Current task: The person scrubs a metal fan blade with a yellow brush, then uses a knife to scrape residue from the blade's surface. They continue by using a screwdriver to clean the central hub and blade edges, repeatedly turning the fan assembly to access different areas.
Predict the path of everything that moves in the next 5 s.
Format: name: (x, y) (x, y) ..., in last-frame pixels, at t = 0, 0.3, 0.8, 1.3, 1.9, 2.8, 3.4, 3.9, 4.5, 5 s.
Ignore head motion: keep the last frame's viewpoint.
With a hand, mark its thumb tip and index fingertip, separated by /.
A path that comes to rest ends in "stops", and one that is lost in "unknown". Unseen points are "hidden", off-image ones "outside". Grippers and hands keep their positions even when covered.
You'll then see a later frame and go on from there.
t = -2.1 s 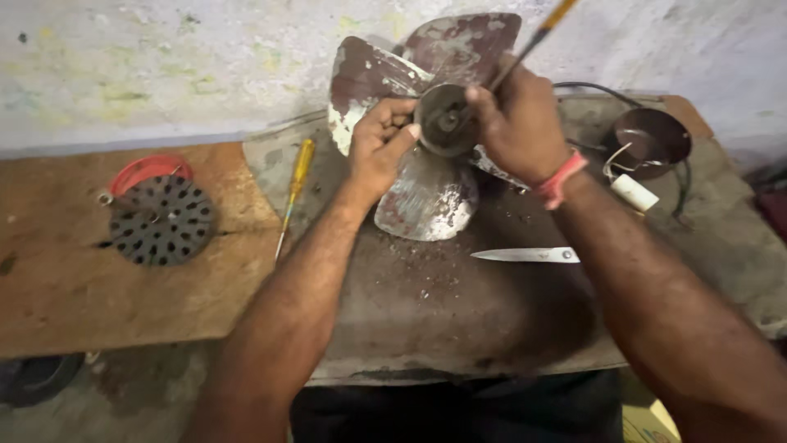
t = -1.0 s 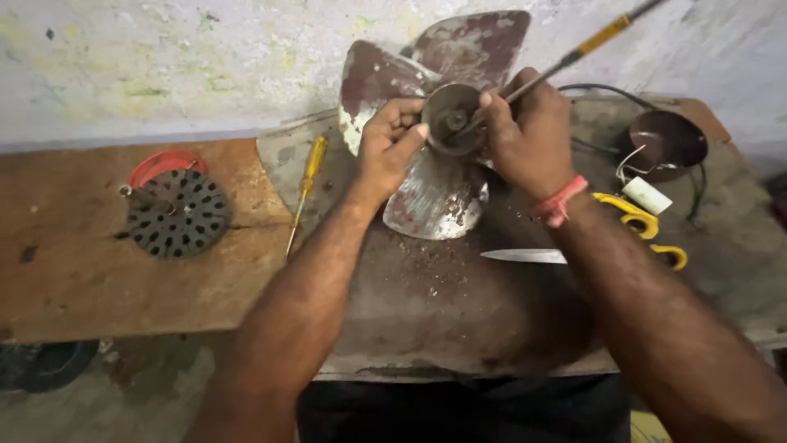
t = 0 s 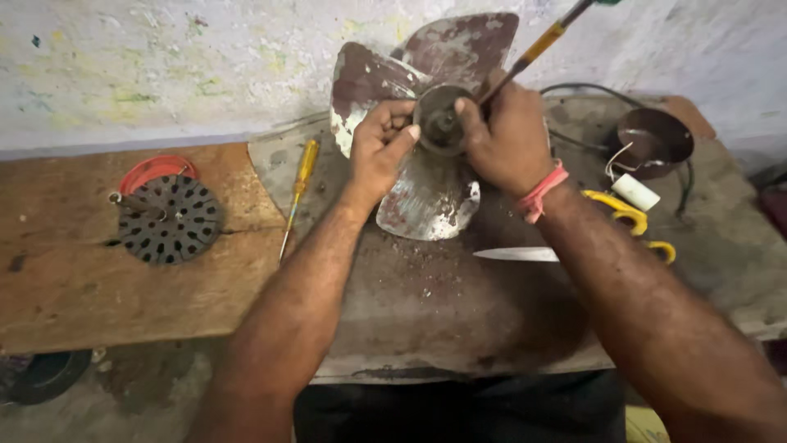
metal fan blade with peeling paint: (444, 119) (445, 122) (451, 121) (454, 121) (453, 122) (462, 116) stops
green-handled screwdriver: (541, 46) (520, 40) (534, 41) (553, 49) (549, 61) (580, 198) (630, 169) (625, 157) (709, 127) (600, 159)
yellow-handled screwdriver: (298, 193) (298, 193) (298, 193) (298, 193) (298, 193) (298, 193) (298, 193) (298, 193) (298, 193) (315, 165)
left hand: (417, 127)/(419, 105) (419, 130)/(419, 110) (421, 130)/(421, 112) (421, 131)/(422, 113) (424, 129)/(425, 113) (429, 132)/(429, 114) (429, 131)/(427, 120) (426, 133)/(424, 118) (423, 137)/(423, 126) (311, 143)/(297, 132)
right hand: (465, 102)/(481, 103) (456, 102)/(473, 101) (466, 112)/(480, 107) (482, 116)/(498, 115) (472, 116)/(483, 109) (474, 145)/(488, 144) (481, 139)/(494, 153) (479, 140)/(492, 151) (618, 120)/(610, 118) (599, 196)/(608, 172)

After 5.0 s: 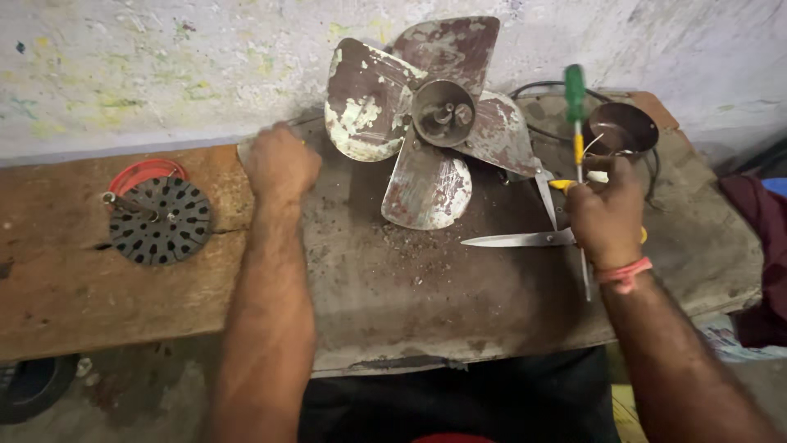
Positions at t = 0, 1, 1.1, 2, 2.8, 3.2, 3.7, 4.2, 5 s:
metal fan blade with peeling paint: (443, 113) (454, 114) (449, 117) (411, 129) (413, 120) (411, 124) (418, 116) stops
green-handled screwdriver: (578, 154) (550, 130) stops
yellow-handled screwdriver: (307, 163) (366, 66) (393, 62) (362, 102) (362, 115) (358, 120) (382, 115) (390, 117) (376, 111)
left hand: (301, 144)/(286, 134) (370, 68)/(352, 36) (408, 80)/(391, 42) (387, 110)/(379, 106) (391, 115)/(387, 115) (393, 113)/(391, 113) (401, 121)/(398, 125) (404, 112)/(398, 100) (398, 115)/(400, 118)
right hand: (578, 188)/(586, 166) (501, 89)/(511, 75) (482, 85)/(491, 70) (427, 129)/(423, 81) (434, 123)/(430, 79) (436, 121)/(431, 78) (439, 118)/(433, 75) (440, 121)/(433, 78) (442, 123)/(436, 81)

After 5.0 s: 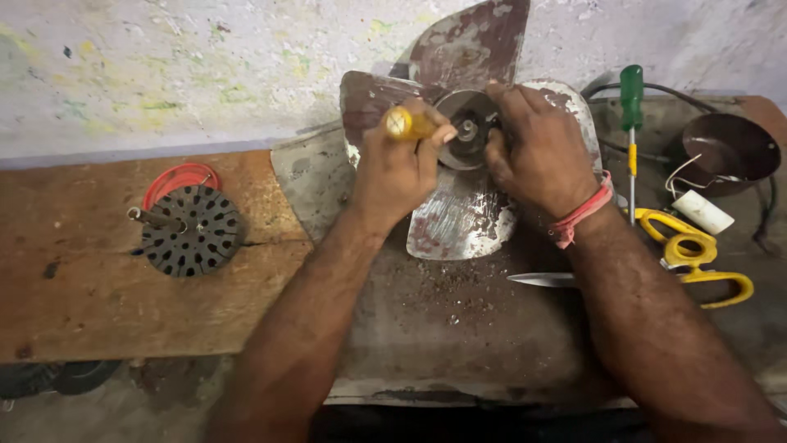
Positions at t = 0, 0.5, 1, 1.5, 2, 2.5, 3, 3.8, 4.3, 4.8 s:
yellow-handled screwdriver: (416, 127) (417, 128) (416, 150) (432, 137) (398, 137) (398, 144) (407, 139) (417, 147) (398, 140) (454, 87)
left hand: (442, 130)/(444, 134) (447, 137)/(444, 137) (449, 140)/(444, 138) (458, 145)/(450, 144) (430, 132)/(431, 128) (431, 138)/(434, 126) (441, 142)/(436, 132) (446, 149)/(442, 142) (439, 139)/(437, 138) (441, 103)/(423, 76)
right hand: (495, 138)/(491, 88) (492, 139)/(489, 86) (493, 139)/(490, 89) (494, 139)/(489, 87) (493, 139)/(493, 86) (489, 139)/(493, 85) (492, 140)/(493, 85) (492, 140)/(489, 89) (496, 135)/(491, 85) (510, 122)/(499, 92)

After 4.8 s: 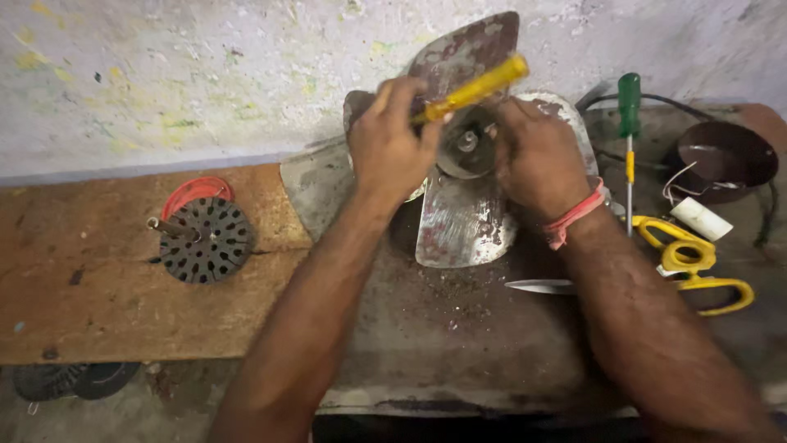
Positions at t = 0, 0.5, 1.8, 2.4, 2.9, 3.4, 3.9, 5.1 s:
metal fan blade with peeling paint: (467, 143) (458, 158) (455, 167) stops
yellow-handled screwdriver: (449, 103) (447, 127) (346, 110) (401, 156) (421, 118) (429, 185) (423, 142) (407, 195)
left hand: (437, 118)/(421, 94) (437, 134)/(403, 135) (394, 129)/(409, 124) (431, 162)/(425, 151) (437, 145)/(430, 134) (434, 182)/(451, 165) (429, 160)/(436, 151) (440, 185)/(437, 178)
right hand: (503, 134)/(491, 107) (546, 95)/(554, 84) (482, 168)/(492, 139) (483, 165)/(492, 138) stops

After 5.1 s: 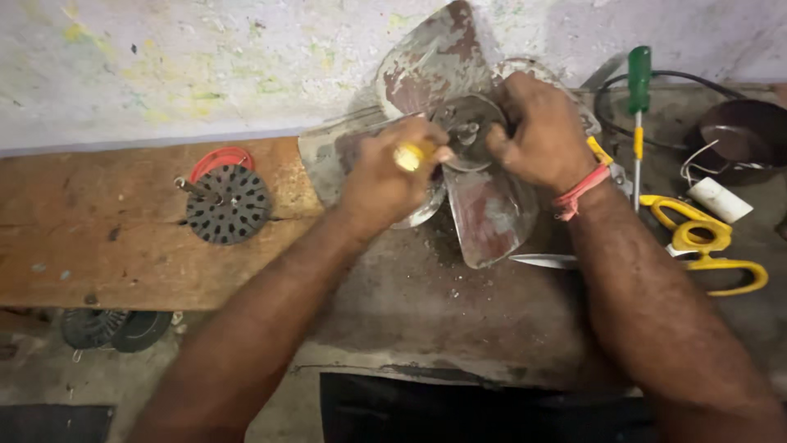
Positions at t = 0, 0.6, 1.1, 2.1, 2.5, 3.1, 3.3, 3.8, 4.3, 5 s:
yellow-handled screwdriver: (417, 156) (456, 192) (435, 155) (432, 177) (428, 165) (408, 122) (421, 148) (428, 193) (430, 172) (424, 177)
left hand: (450, 147)/(447, 140) (463, 177)/(455, 170) (442, 148)/(438, 142) (450, 165)/(446, 153) (446, 155)/(443, 148) (443, 140)/(440, 134) (444, 156)/(446, 153) (447, 162)/(441, 155) (447, 156)/(432, 162) (448, 155)/(437, 156)

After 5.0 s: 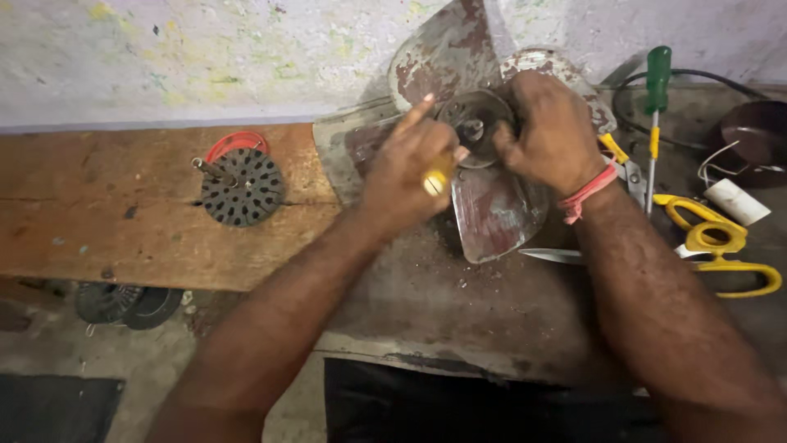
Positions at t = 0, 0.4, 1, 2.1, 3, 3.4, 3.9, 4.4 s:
yellow-handled screwdriver: (440, 174) (438, 172) (461, 163) (435, 198) (367, 127) (529, 127) (545, 292) hidden
left hand: (465, 153)/(454, 153) (463, 155)/(450, 149) (466, 155)/(455, 143) (459, 163)/(456, 163) (416, 116)/(408, 116) (530, 157)/(523, 120) (482, 109)/(453, 90) (445, 128)/(424, 115)
right hand: (502, 126)/(516, 106) (502, 126)/(513, 106) (503, 128)/(515, 104) (501, 128)/(509, 102) (506, 110)/(525, 95) (505, 150)/(511, 122) (593, 185)/(597, 184) (587, 198)/(592, 192)

